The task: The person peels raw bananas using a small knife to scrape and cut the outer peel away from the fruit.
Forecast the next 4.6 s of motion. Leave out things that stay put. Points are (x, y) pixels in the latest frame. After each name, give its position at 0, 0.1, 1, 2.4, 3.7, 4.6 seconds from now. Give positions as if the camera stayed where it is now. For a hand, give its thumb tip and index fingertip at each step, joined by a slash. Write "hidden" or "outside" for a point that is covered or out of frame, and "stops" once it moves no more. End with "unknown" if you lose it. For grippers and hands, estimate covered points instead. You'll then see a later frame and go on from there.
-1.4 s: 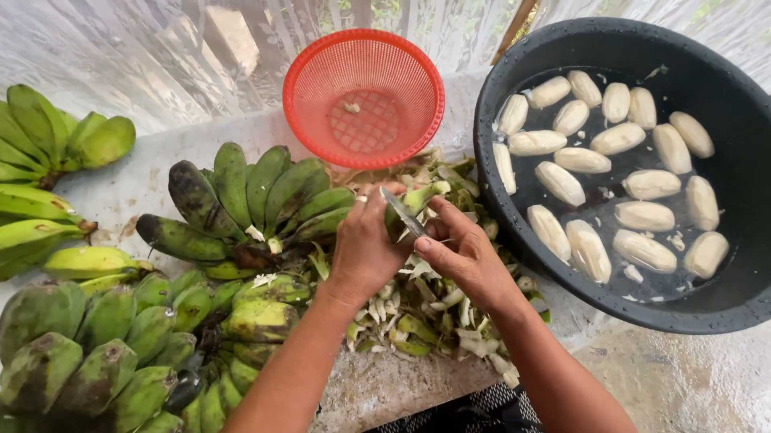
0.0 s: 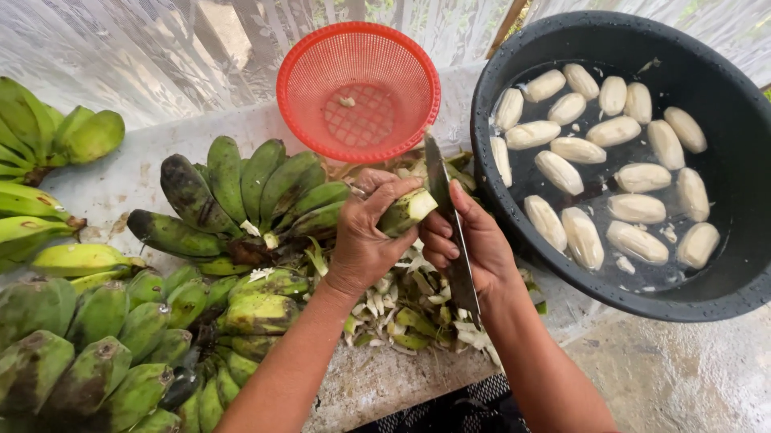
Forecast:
green banana: (405, 210) (406, 219) (373, 196) (385, 201) (372, 194) (372, 192)
small knife: (452, 229) (446, 225) (393, 242) (446, 243) (401, 250) (396, 238)
left hand: (418, 224)/(418, 183) (429, 220)/(424, 184) (341, 180)/(379, 185) (377, 189)/(388, 187) (349, 174)/(377, 177) (349, 178)/(374, 167)
right hand: (460, 182)/(443, 202) (450, 182)/(435, 200) (381, 262)/(409, 189) (447, 208)/(438, 207) (401, 269)/(397, 209) (402, 252)/(394, 204)

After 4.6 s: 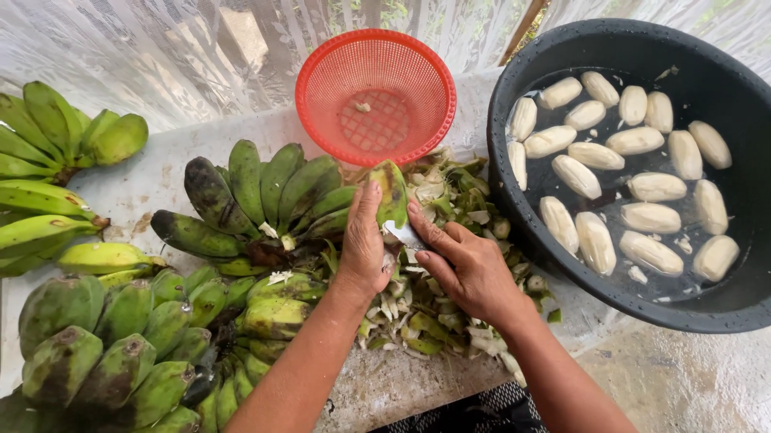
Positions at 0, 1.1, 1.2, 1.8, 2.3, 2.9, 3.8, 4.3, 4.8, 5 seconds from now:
green banana: (389, 196) (385, 197) (385, 197) (395, 207) (401, 197) (416, 201) (431, 207) (410, 197) (404, 198) (402, 200)
small knife: (413, 242) (423, 245) (425, 245) (452, 259) (467, 241) (452, 243) (472, 245) (480, 256) (432, 225) (423, 212)
left hand: (367, 182)/(391, 171) (378, 198)/(367, 166) (382, 199)/(372, 169) (381, 203)/(380, 171) (407, 199)/(396, 164) (438, 219)/(414, 182) (448, 228)/(431, 189) (402, 193)/(409, 169) (381, 189)/(379, 175) (389, 190)/(391, 166)
right hand: (419, 256)/(411, 208) (424, 244)/(418, 214) (424, 240)/(418, 217) (459, 230)/(437, 221) (466, 235)/(458, 232) (446, 230)/(437, 181) (479, 209)/(460, 202) (501, 227)/(462, 201) (429, 242)/(441, 182) (423, 230)/(427, 186)

